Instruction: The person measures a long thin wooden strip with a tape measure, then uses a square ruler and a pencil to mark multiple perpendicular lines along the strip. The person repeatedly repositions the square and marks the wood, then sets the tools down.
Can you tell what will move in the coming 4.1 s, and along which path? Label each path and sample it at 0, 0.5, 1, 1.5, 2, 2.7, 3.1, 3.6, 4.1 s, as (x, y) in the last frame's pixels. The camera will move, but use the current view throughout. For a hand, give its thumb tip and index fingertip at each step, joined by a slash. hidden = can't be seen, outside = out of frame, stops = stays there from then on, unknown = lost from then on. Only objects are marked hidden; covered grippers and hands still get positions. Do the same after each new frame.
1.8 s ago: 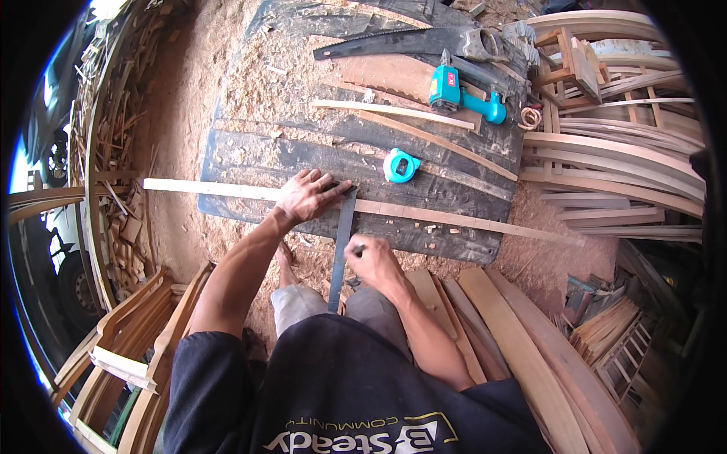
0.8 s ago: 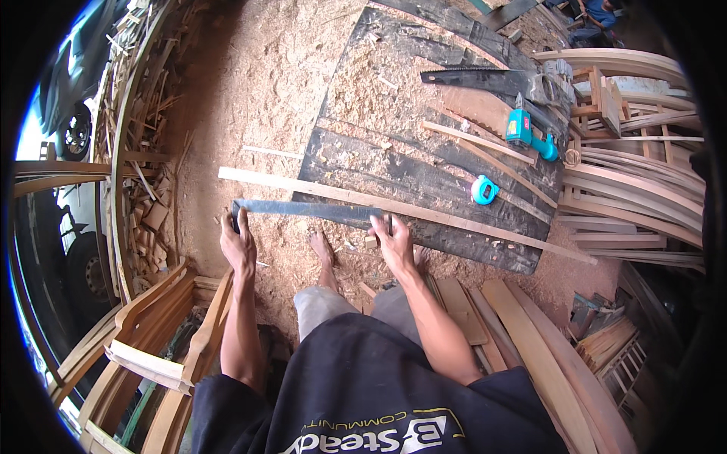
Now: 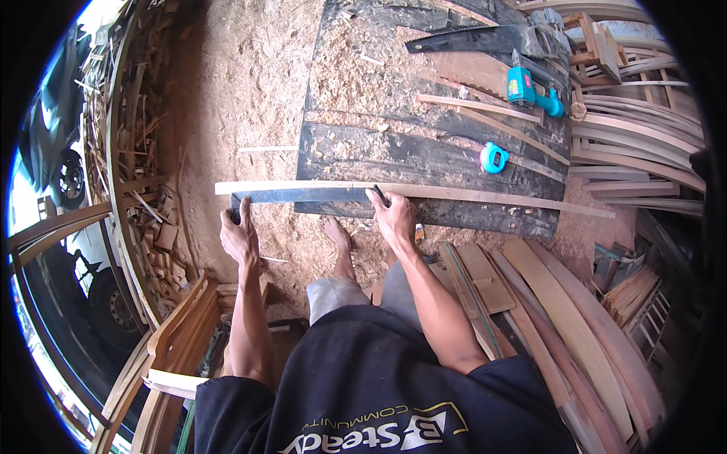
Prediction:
metal try square with dark handle: (298, 195) (300, 193) (300, 193) (301, 192) (301, 192) (324, 212) (363, 224) (368, 236) (368, 234)
dark pencil: (382, 196) (400, 198) (404, 216) (401, 217) (400, 217) (420, 246) (417, 259) (415, 254) (404, 204)
left hand: (247, 198)/(234, 211) (246, 196)/(231, 198) (246, 195)/(231, 195) (245, 195)/(228, 194) (244, 195)/(229, 193) (284, 178)/(275, 160) (362, 169)/(369, 148) (366, 183)/(373, 158) (367, 185)/(373, 161)
right hand: (367, 190)/(383, 210) (392, 185)/(388, 201) (392, 198)/(389, 191) (389, 203)/(389, 197) (388, 203)/(389, 196) (416, 226)/(414, 215) (413, 240)/(410, 231) (409, 232)/(406, 222) (390, 190)/(393, 189)

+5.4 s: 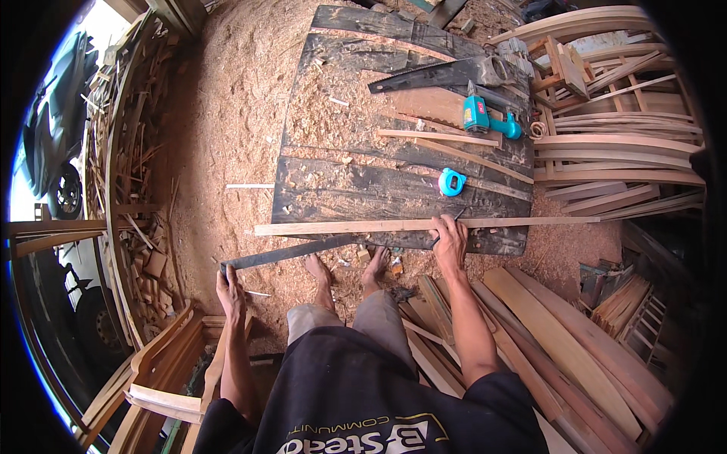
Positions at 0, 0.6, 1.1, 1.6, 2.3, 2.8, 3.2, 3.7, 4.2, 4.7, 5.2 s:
metal try square with dark handle: (284, 253) (287, 250) (311, 235) (342, 208) (331, 205) (329, 205) (338, 207) (340, 207) (337, 206) (347, 207) (329, 199)
dark pencil: (446, 228) (367, 259) (371, 318) (418, 240) (389, 227) (369, 228) (316, 211) (322, 213) (314, 216) (330, 219) (386, 246)
long thin wooden strip: (432, 224) (413, 213) stops
left hand: (228, 265)/(234, 275) (237, 258)/(246, 268) (347, 315)/(349, 287) (246, 205)/(243, 202) (264, 202)/(264, 205) (265, 201)/(263, 207) (266, 201)/(264, 203) (266, 200)/(266, 199) (266, 200)/(266, 199) (267, 202)/(268, 201) (262, 201)/(262, 196)
right hand: (432, 230)/(435, 217) (352, 258)/(355, 242) (347, 304)/(353, 281) (397, 223)/(393, 230) (380, 217)/(399, 211) (355, 206)/(357, 195) (290, 197)/(290, 198) (289, 201)/(296, 208) (287, 202)/(296, 210) (307, 204)/(308, 207) (376, 243)/(394, 231)

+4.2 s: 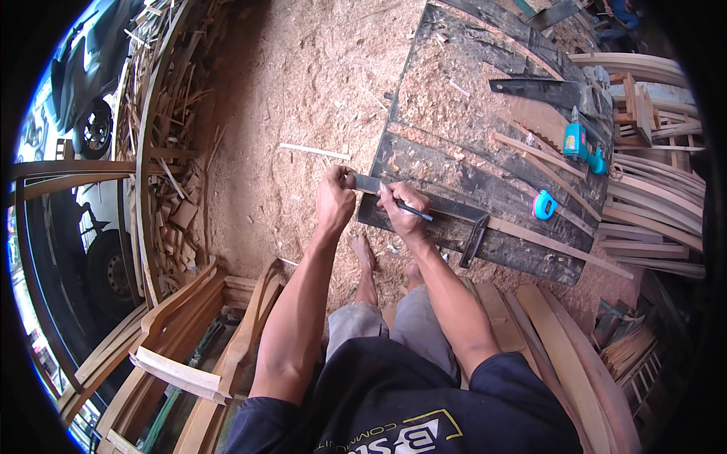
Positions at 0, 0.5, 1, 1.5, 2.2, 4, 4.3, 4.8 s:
metal try square with dark handle: (433, 202) (442, 205) (423, 192) (366, 219) (368, 235) stops
dark pencil: (411, 210) (430, 217) (464, 252) (449, 203) (449, 205) (444, 196) (447, 195) (390, 158)
left hand: (351, 176)/(349, 175) (351, 178)/(350, 177) (347, 177)/(346, 170) (346, 272)/(329, 266) (439, 194)/(430, 169) (441, 191)/(435, 173) (439, 191)/(432, 171) (440, 199)/(432, 177)
right hand: (382, 186)/(391, 198) (407, 195)/(406, 197) (456, 247)/(475, 238) (440, 190)/(437, 171) (440, 188)/(438, 178) (435, 180)/(439, 176) (439, 176)/(441, 172) (375, 180)/(379, 177)

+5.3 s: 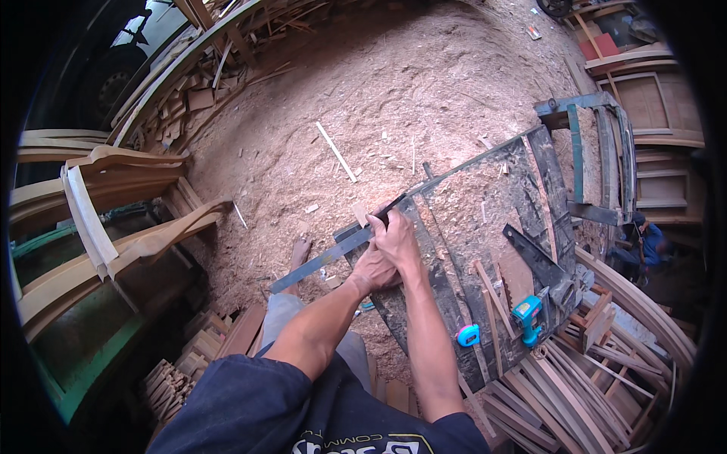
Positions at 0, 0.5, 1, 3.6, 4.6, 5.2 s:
metal try square with dark handle: (327, 255) (332, 254) (388, 213) (505, 280) (505, 280) (500, 286)
dark pencil: (389, 208) (432, 220) (419, 232) (505, 434) (505, 434) (527, 426)
left hand: (404, 273)/(409, 252) (409, 273)/(409, 252) (386, 275)/(402, 269) (280, 242)/(278, 236) (214, 237)/(215, 230) (222, 247)/(222, 239)
right hand: (370, 215)/(377, 214) (430, 207)/(430, 196) (414, 212)/(421, 219) unknown

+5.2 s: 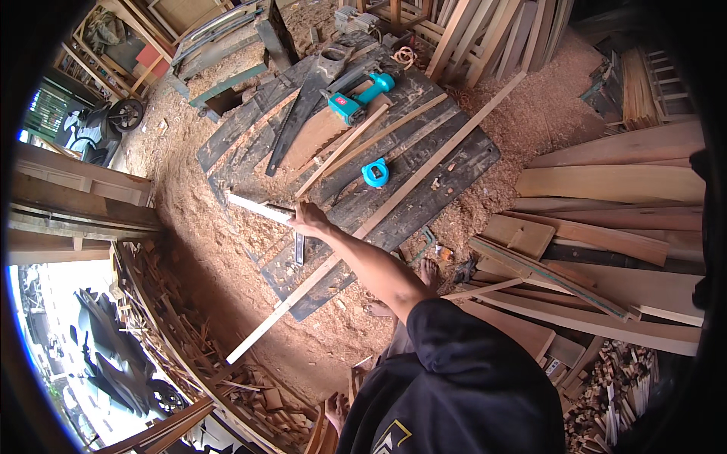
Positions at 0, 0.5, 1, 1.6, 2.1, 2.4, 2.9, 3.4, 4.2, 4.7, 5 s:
metal try square with dark handle: (268, 211) (398, 249) (510, 117) (572, 124) (558, 129) (552, 131) (545, 115) (541, 64) (542, 78) stops
dark pencil: (281, 208) (481, 268) (618, 124) (624, 100) (617, 101) (608, 91) (582, 81) (554, 53) (527, 49) (533, 18) (546, 37)
long thin wooden strip: (384, 210) (384, 210) (384, 210) (384, 210) (384, 210) (384, 210) (384, 210) (384, 210) (475, 113) (486, 117) (486, 117)
left hand: (338, 393)/(336, 391) (326, 290)/(326, 285) (457, 168)/(450, 174) (506, 173)/(499, 167) (489, 189)/(483, 177) (488, 185)/(479, 181) (507, 157)/(501, 165) (520, 113)/(521, 123) (521, 112)/(521, 124) (519, 106)/(511, 110) (518, 108)/(512, 113)
right hand: (291, 221)/(299, 218) (401, 280)/(396, 262) (456, 209)/(451, 198) (533, 152)/(530, 159) (533, 151)/(529, 155) (521, 144)/(518, 153) (508, 136)/(504, 144) (532, 95)/(529, 93) (509, 98)/(511, 101) (491, 79)/(493, 87) (505, 91)/(502, 97)

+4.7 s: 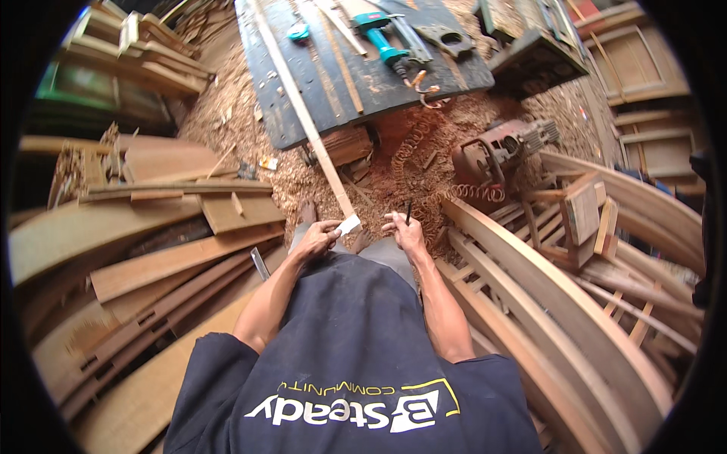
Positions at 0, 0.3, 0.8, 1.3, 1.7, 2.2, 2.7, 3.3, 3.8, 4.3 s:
dark pencil: (408, 213) (374, 217) (388, 223) (407, 220) (392, 231) (384, 227) (379, 227) (379, 232) (376, 229) (410, 230)
right hand: (392, 213)/(385, 218) (370, 225)/(366, 221) (378, 226)/(377, 226) (384, 212)/(381, 226) (373, 225)/(375, 221) (368, 225)/(368, 220) (365, 225)/(364, 217) (366, 226)/(363, 219) (364, 224)/(361, 217) (400, 223)/(396, 217)

